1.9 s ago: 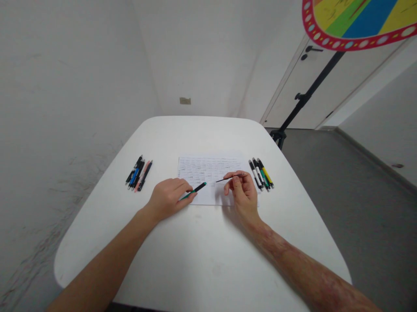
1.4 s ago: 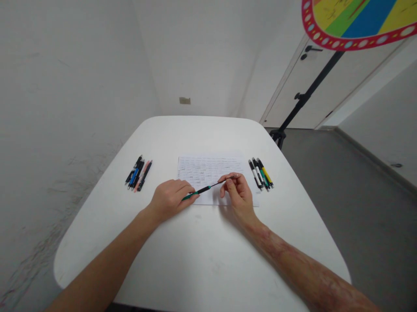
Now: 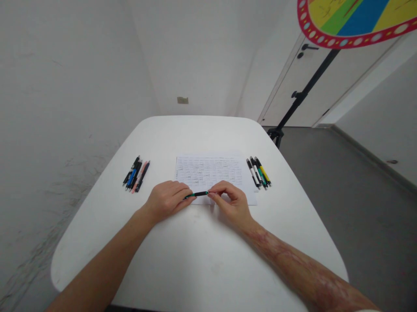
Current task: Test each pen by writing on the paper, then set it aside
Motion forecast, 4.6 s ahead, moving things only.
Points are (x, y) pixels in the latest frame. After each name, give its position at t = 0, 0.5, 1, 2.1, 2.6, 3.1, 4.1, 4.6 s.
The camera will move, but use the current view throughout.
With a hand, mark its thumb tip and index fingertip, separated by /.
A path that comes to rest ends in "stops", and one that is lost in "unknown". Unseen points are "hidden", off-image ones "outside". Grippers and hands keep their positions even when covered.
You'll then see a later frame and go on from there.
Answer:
small silver tip cone of the green pen: hidden hidden (224, 184) (213, 190) (214, 190) stops
right hand: (209, 193)/(210, 195) (208, 198)/(209, 200) (226, 185)/(227, 181) (212, 191)/(211, 190) (212, 191)/(213, 191) (214, 193)/(212, 193) (216, 191)/(219, 197) (214, 194)/(214, 194)

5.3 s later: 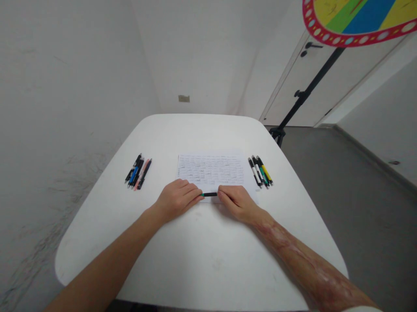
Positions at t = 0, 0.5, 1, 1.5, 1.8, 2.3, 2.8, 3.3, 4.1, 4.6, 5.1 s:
green pen with black grip: (203, 195) (204, 195) (204, 194) (205, 194) (205, 194) (205, 193) (205, 194) (205, 195) (205, 195) (207, 187) (228, 164)
left hand: (202, 197)/(201, 195) (203, 197)/(202, 195) (204, 196)/(202, 194) (204, 196)/(202, 193) (204, 196)/(202, 194) (204, 195)/(202, 193) (204, 196)/(202, 193) (204, 197)/(203, 194) (204, 197)/(203, 195) (202, 191)/(199, 190) (196, 198)/(196, 185)
right hand: (218, 193)/(226, 204) (218, 190)/(228, 205) (217, 188)/(226, 202) (218, 190)/(226, 200) (219, 192)/(226, 202) (220, 189)/(225, 200) (218, 191)/(225, 200) (218, 192)/(226, 201) (218, 190)/(228, 201) (218, 187)/(214, 186) (229, 176)/(225, 161)

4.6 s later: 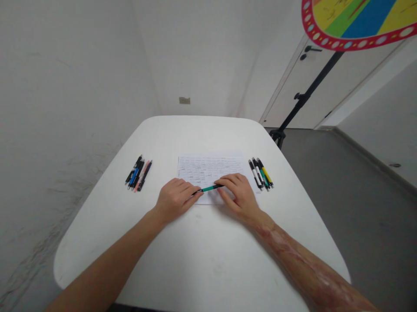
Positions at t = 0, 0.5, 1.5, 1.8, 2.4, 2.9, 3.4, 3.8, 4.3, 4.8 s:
green pen with black grip: (207, 189) (229, 166) (251, 166) (251, 165) (250, 164) (250, 165) (233, 177) (237, 182) (237, 184) (238, 185)
left hand: (202, 193)/(200, 191) (196, 200)/(196, 186) (197, 205)/(199, 188) stops
right hand: (218, 189)/(214, 187) (229, 177)/(226, 163) (262, 153)/(254, 172) (262, 152)/(254, 171) (261, 150)/(253, 171) (260, 150)/(254, 171) (238, 164)/(237, 175) (224, 178)/(224, 178) (225, 183)/(230, 187) (226, 182)/(230, 186)

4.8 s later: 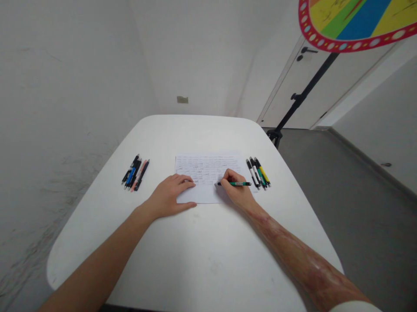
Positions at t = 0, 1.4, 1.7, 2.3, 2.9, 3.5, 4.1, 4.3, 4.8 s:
green pen with black grip: (235, 184) (236, 184) (236, 184) (237, 184) (239, 184) (239, 184) (226, 173) (228, 175) (251, 165)
right hand: (223, 181)/(227, 185) (224, 181)/(229, 185) (224, 181)/(229, 185) (225, 181)/(231, 185) (226, 181)/(232, 185) (225, 181)/(231, 185) (225, 183)/(218, 166) (227, 184)/(220, 165) (247, 171)/(239, 160)

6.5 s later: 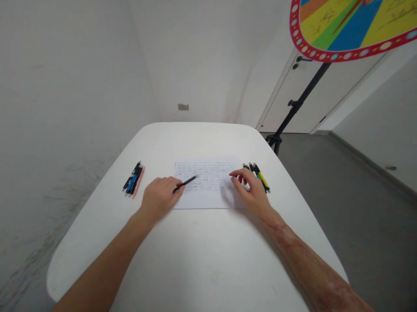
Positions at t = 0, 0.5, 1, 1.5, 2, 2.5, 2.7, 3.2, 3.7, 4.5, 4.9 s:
black pen: (185, 183) (201, 193) (201, 195) (200, 197) (199, 198) (199, 198) (196, 198) (195, 198) (194, 200) (189, 197) (187, 195)
small tip cone of the black pen: hidden hidden hidden (212, 194) (210, 196) (209, 196) (208, 196) (207, 197) (205, 201) (210, 194) (217, 192)
left hand: (181, 185)/(179, 185) (198, 197)/(196, 195) (198, 199)/(199, 196) (199, 201)/(199, 196) (199, 201)/(196, 198) (197, 199)/(194, 200) (199, 201)/(194, 199) (201, 201)/(194, 200) (200, 201)/(191, 204) (194, 197)/(186, 202) (192, 196)/(184, 201)
right hand: (232, 179)/(229, 177) (215, 190)/(215, 200) (215, 193)/(216, 201) (212, 195)/(211, 199) (211, 198)/(207, 198) (210, 199)/(206, 197) (211, 198)/(206, 196) (209, 200)/(205, 198) (205, 204)/(200, 202) (211, 197)/(207, 196) (218, 193)/(222, 199)

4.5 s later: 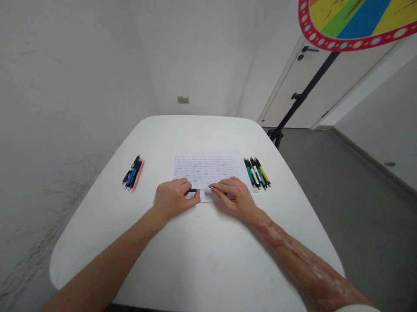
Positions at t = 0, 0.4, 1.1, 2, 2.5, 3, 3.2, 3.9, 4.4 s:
black pen: (190, 191) (188, 189) (193, 193) (198, 192) (192, 188) (184, 185) (175, 182) (167, 195) (167, 195)
thin ink refill of the black pen: hidden hidden (203, 193) (208, 192) (211, 187) (219, 184) stops
small tip cone of the black pen: (211, 187) (218, 186) hidden hidden hidden (220, 189) (220, 189) (220, 189) hidden
left hand: (195, 191)/(186, 196) (192, 189)/(184, 195) (199, 193)/(189, 198) (201, 194)/(200, 194) (196, 190)/(194, 190) (186, 186)/(187, 184) (180, 179)/(179, 181) (170, 177)/(161, 187) (195, 193)/(191, 196)
right hand: (212, 190)/(208, 189) (219, 187)/(223, 193) (208, 196)/(206, 195) (214, 194)/(214, 196) (223, 188)/(222, 189) (223, 182)/(224, 183) stops

